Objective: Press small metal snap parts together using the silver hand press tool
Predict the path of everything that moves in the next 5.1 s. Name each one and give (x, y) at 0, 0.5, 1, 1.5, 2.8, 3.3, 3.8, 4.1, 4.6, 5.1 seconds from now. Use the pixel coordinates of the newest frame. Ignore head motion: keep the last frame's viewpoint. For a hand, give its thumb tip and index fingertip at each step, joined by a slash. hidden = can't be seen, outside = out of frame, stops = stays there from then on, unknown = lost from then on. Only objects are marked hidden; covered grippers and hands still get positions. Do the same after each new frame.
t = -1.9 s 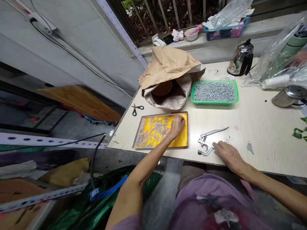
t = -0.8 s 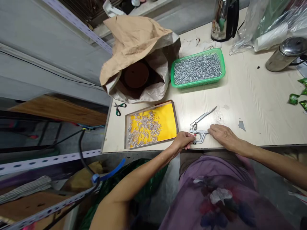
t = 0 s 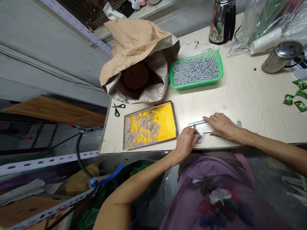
silver hand press tool: (201, 130) (209, 127) (210, 128) (198, 132) (196, 134) (197, 134) (199, 135) (199, 135) (199, 136) (204, 132)
small metal snap part: hidden hidden hidden hidden hidden (185, 131) (193, 140) (193, 141) (193, 141) hidden
left hand: (199, 134)/(197, 131) (212, 133)/(212, 122) (213, 130)/(211, 125) (222, 146)/(220, 133) (154, 110)/(155, 110) (182, 132)/(182, 132) (194, 141)/(192, 143) (195, 142)/(191, 144) (195, 142)/(192, 144) (207, 139)/(207, 127)
right hand: (209, 131)/(203, 120) (216, 129)/(214, 122) (215, 127)/(215, 125) (208, 112)/(209, 112) (195, 67)/(194, 66) (209, 136)/(210, 137) (215, 136)/(213, 141) (214, 137)/(212, 141) (210, 138)/(204, 118) (212, 134)/(208, 126)

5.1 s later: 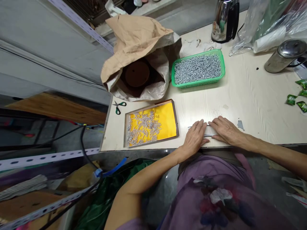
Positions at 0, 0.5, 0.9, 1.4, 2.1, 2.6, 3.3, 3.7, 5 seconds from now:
silver hand press tool: (204, 131) (210, 129) (209, 126) (198, 127) (202, 121) (202, 121) (200, 127) (199, 128) (199, 130)
left hand: (207, 139)/(207, 126) (213, 132)/(212, 127) (212, 124)/(209, 125) (215, 146)/(213, 131) (189, 145)/(190, 140) (155, 120)/(157, 124) (153, 120)/(156, 122) (154, 119)/(157, 121) (193, 135)/(192, 138)
right hand: (212, 134)/(208, 126) (217, 130)/(214, 126) (214, 123)/(214, 125) (212, 117)/(206, 110) (186, 129)/(187, 130) (185, 77)/(184, 78) (210, 127)/(206, 129) (211, 132)/(206, 132) (216, 129)/(212, 134)

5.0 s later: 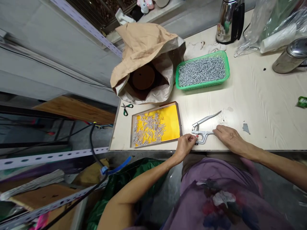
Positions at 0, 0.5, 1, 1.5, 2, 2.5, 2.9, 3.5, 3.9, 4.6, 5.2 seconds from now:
silver hand press tool: (203, 132) (202, 133) (203, 134) (203, 134) (204, 134) (204, 135) (204, 135) (214, 131) (216, 130) (203, 137) (188, 134)
left hand: (196, 137)/(195, 140) (197, 140)/(195, 144) (198, 141)/(197, 144) (199, 141)/(197, 145) (201, 143)/(198, 145) (200, 142)/(198, 145) (200, 142)/(198, 146) (214, 135)/(214, 122) (217, 132)/(214, 130) (225, 147)/(227, 135) (207, 154)/(209, 150)
right hand: (220, 132)/(216, 137) (219, 132)/(216, 136) (218, 132)/(216, 136) (218, 133)/(215, 136) (218, 133)/(216, 137) (215, 136)/(208, 117) (216, 134)/(213, 122) (220, 134)/(214, 124) (219, 130)/(220, 128) (219, 115)/(219, 116) (192, 140)/(195, 140)

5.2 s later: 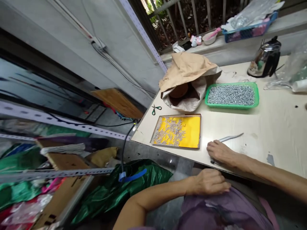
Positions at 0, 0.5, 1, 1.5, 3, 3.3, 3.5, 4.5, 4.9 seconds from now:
silver hand press tool: (223, 142) (223, 142) (217, 148) (223, 152) (232, 150) (232, 152) (232, 152) (217, 152) (217, 152)
small metal snap part: hidden hidden (206, 146) (214, 157) hidden hidden hidden hidden hidden
left hand: (223, 175)/(225, 171) (180, 121)/(181, 123) (206, 145)/(204, 146) (216, 157)/(212, 158) (231, 158)/(235, 144) (231, 155)/(231, 153) (231, 153)/(229, 152) (207, 162)/(208, 159) (184, 130)/(184, 135)
right hand: (208, 155)/(211, 156) (233, 88)/(229, 84) (232, 153)/(231, 154) (241, 161)/(238, 165) (236, 158)/(234, 146) (236, 153)/(237, 154) (237, 150)/(236, 153) (206, 153)/(208, 156) (220, 109)/(217, 110)

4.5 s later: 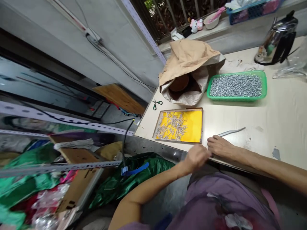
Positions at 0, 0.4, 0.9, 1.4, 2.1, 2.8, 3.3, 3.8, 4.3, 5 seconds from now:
silver hand press tool: (223, 136) (223, 136) (223, 136) (219, 146) (219, 147) (225, 146) (230, 145) (228, 140) (216, 143) (220, 146)
small metal snap part: hidden hidden (194, 128) (213, 149) (213, 150) hidden hidden hidden hidden (241, 86)
left hand: (209, 156)/(210, 153) (185, 125)/(185, 129) (192, 127)/(193, 130) (213, 149)/(212, 150) (216, 150)/(211, 154) (226, 151)/(229, 139) (233, 150)/(235, 143) (233, 146)/(236, 141) (233, 155)/(241, 153) (184, 127)/(185, 129)
right hand: (208, 147)/(210, 150) (223, 101)/(220, 103) (236, 128)/(229, 126) (236, 152)/(230, 153) (228, 154)/(228, 135) (230, 150)/(226, 133) (237, 148)/(237, 144) (236, 146)/(235, 137) (221, 137)/(220, 137) (239, 88)/(236, 86)

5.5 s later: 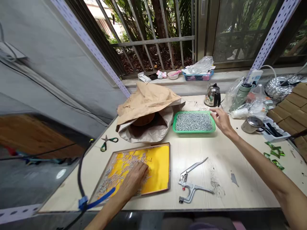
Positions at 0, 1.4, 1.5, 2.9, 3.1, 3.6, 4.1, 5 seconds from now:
silver hand press tool: (191, 184) (194, 186) (194, 187) (202, 180) (204, 180) (203, 181) (191, 179) (188, 181)
left hand: (147, 168)/(147, 172) (192, 193)/(187, 200) (193, 194)/(186, 200) (202, 189)/(204, 169) (204, 188)/(204, 172) (205, 181)/(202, 177) (214, 203)/(214, 186) (145, 167)/(146, 168)
right hand: (211, 112)/(208, 110) (207, 186)/(205, 191) (207, 186)/(205, 191) (208, 188)/(204, 173) (208, 183)/(206, 174) (208, 177)/(207, 179) (205, 157)/(206, 158) (186, 136)/(185, 137)

